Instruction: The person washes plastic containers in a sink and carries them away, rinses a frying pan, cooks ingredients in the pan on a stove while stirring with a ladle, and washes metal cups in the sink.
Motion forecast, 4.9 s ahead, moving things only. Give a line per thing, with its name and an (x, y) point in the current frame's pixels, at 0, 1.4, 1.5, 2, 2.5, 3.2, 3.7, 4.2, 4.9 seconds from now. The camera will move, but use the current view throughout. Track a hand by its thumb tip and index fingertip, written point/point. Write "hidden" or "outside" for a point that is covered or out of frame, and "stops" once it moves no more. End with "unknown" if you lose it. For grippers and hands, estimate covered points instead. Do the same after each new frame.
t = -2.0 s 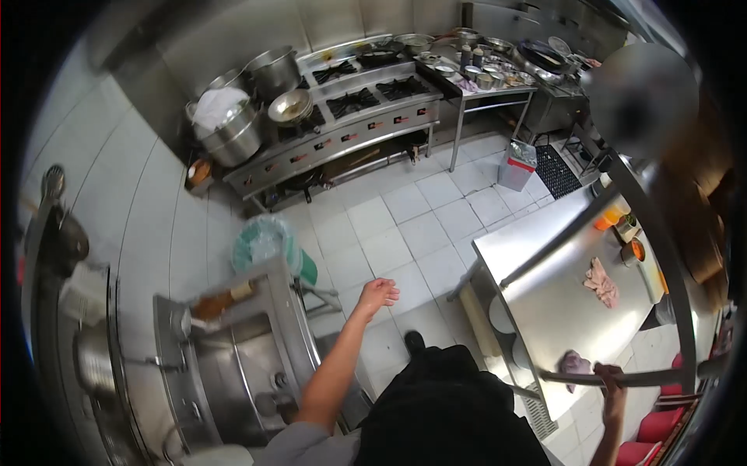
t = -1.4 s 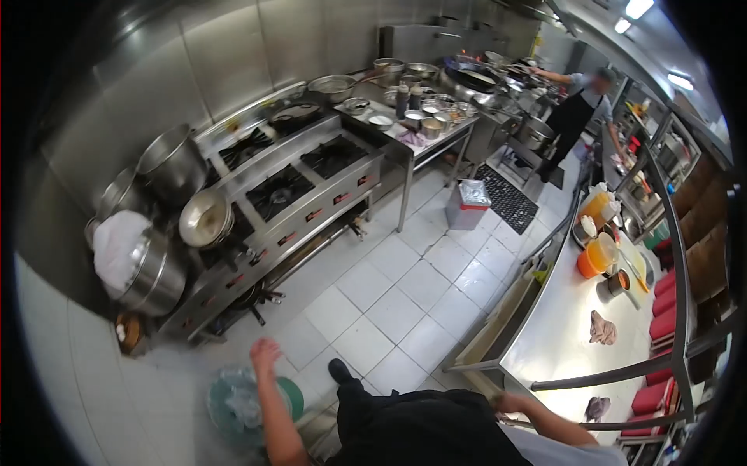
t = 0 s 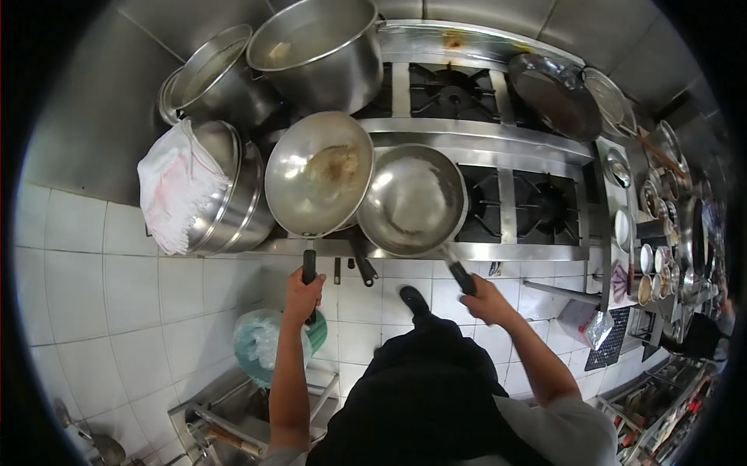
steel frying pan with black, metal-tipped handle: (412, 200) outside outside outside outside outside outside outside outside
steel frying pan with brown stain: (319, 174) (326, 192) stops
chrome faucet lever: hidden outside outside outside (205, 446) stops
left hand: (323, 277)/(318, 282) outside outside outside outside outside outside outside outside
right hand: (463, 298)/(470, 293) outside outside/(215, 463) outside outside outside (256, 462)/(251, 459) (275, 446)/(275, 442) (257, 447)/(260, 444)

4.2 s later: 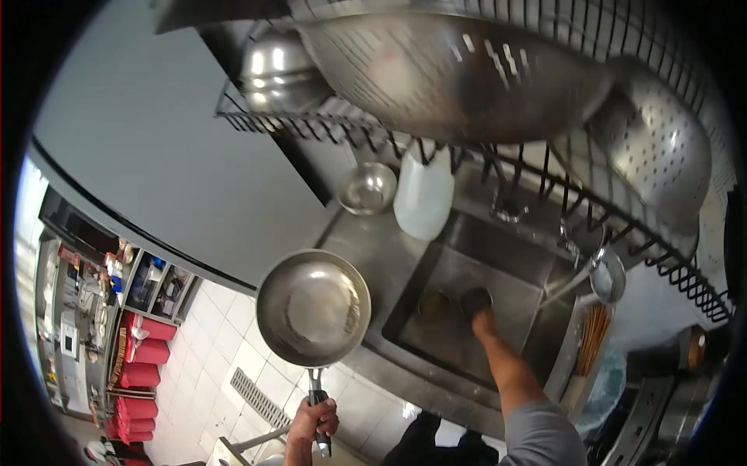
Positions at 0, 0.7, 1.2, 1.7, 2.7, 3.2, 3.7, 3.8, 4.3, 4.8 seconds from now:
steel frying pan with black, metal-tipped handle: (313, 308) (340, 281) (340, 281) (340, 281) (340, 281) (340, 281) (357, 295) (378, 302) (530, 317) (530, 338)
small metal cup: (475, 303) (488, 321) (488, 318) (480, 324) (484, 320) (483, 321) (483, 321) (483, 321) hidden hidden
left hand: (332, 400)/(322, 411) (334, 359)/(341, 372) unknown
right hand: (473, 317)/(474, 314) (504, 312)/(499, 311) (484, 326)/(487, 323) (519, 365)/(517, 361) (531, 304)/(531, 295) (554, 338)/(549, 335) (527, 337)/(535, 325) (520, 363)/(527, 352) (543, 461)/(543, 456) outside

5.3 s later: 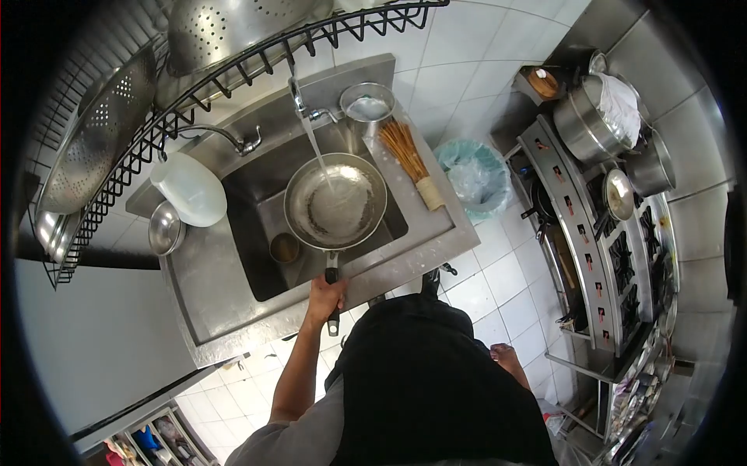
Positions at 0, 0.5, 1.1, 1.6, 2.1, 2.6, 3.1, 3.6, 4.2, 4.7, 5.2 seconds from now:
steel frying pan with black, metal-tipped handle: (335, 202) (331, 202) (328, 202) (323, 202) (320, 201) (321, 202) (322, 202) (321, 202) (321, 202) (323, 219) (522, 251)
left hand: (346, 281)/(341, 291) (344, 281)/(341, 292) (344, 281)/(339, 289) (342, 281)/(339, 291) (341, 282)/(338, 291) (343, 283)/(338, 287) (342, 282)/(338, 285) (342, 282)/(338, 287) (343, 288)/(342, 292) (348, 302)/(349, 304) unknown
right hand: (491, 352)/(489, 349) (491, 353)/(490, 350) (494, 347)/(492, 344) (510, 310)/(508, 310) (365, 148)/(361, 140) (332, 134)/(339, 122) (336, 129)/(339, 121) (337, 127)/(340, 120) (338, 128)/(339, 123) (372, 113)/(366, 107) unknown

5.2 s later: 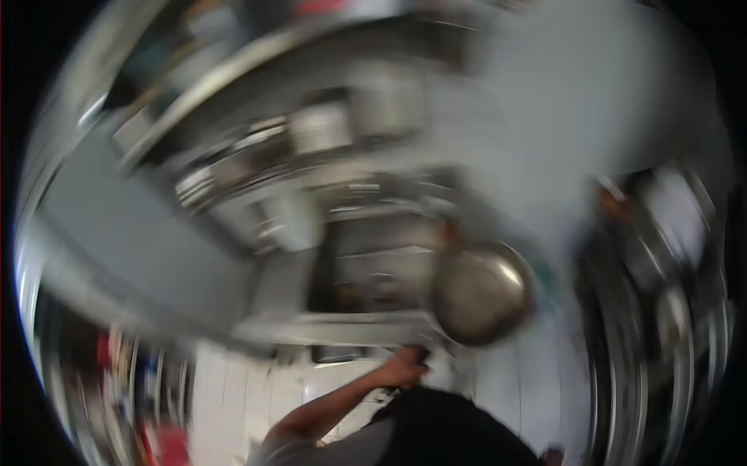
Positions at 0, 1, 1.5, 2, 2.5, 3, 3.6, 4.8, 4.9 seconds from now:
steel frying pan with black, metal-tipped handle: (516, 347) (669, 416) (670, 407) stops
blue long-neck lighter: hidden hidden hidden hidden hidden outside (632, 431) hidden hidden

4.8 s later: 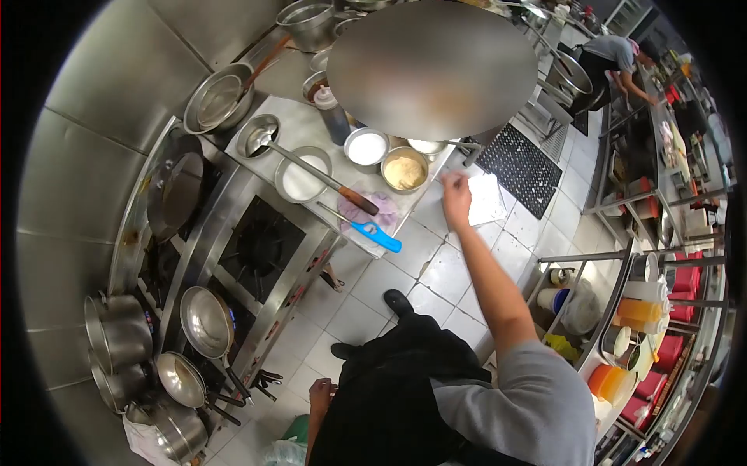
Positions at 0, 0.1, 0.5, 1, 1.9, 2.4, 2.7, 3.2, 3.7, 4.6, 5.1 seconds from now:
steel bowl of white seasoning: (426, 146) (426, 146) (426, 146) (435, 134) (214, 316) (184, 359) (183, 359) (184, 373) (239, 250) (437, 126) (427, 137)
long metal spoon: (458, 143) (459, 144) (455, 135) (474, 143) (219, 303) (183, 347) (177, 343) (180, 307) (417, 193) (425, 170) (438, 173)
left hand: (329, 381)/(330, 379) (334, 378)/(335, 377) (389, 184)/(385, 192) (417, 126)/(412, 127) (200, 321)/(203, 326) (176, 364)/(179, 366) (176, 366)/(179, 367) (178, 381)/(181, 384) (219, 254)/(221, 262) (420, 117)/(415, 121) (411, 129)/(398, 133)
right hand: (437, 179)/(442, 178) (458, 147)/(457, 148) (459, 141)/(458, 141) (489, 146)/(479, 148) (221, 282)/(227, 291) (178, 331)/(186, 337) (172, 325)/(180, 332) (181, 301)/(188, 301) (457, 195)/(441, 197) (440, 165)/(431, 175) (453, 174)/(441, 183)

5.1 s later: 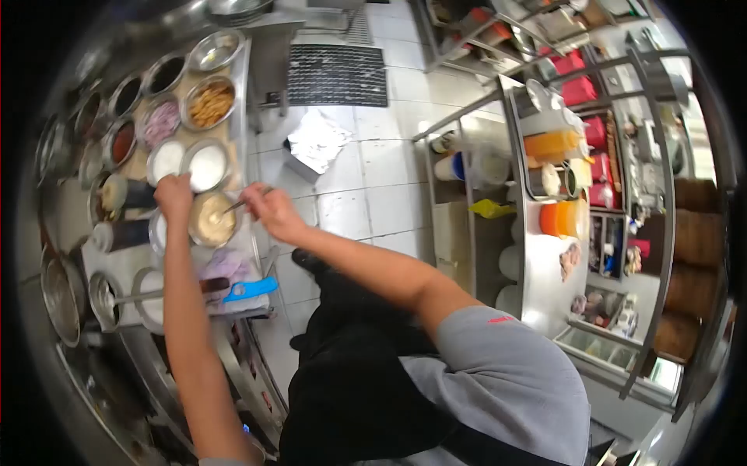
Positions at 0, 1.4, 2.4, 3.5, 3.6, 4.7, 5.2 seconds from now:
long metal spoon: (237, 205) (175, 411) (169, 238) (165, 249) (172, 241) (198, 239) (198, 239)
squeeze bottle with yellowish cap: (126, 193) (126, 193) (126, 193) (126, 193) (126, 193) (99, 194) outside
long steel ladle with wooden handle: (152, 294) (152, 294) (152, 294) (152, 294) (152, 294) (147, 300) (172, 399)
left hand: (187, 171)/(181, 185) (299, 460)/(302, 456) (279, 424)/(281, 421) (241, 437)/(238, 431) (200, 400)/(196, 392) (109, 192)/(80, 203) outside
right hand: (251, 192)/(249, 206) (174, 405)/(179, 399) (173, 215)/(178, 223) (165, 247)/(174, 241) (169, 236)/(178, 233) (188, 307)/(164, 287) (212, 401)/(202, 392)

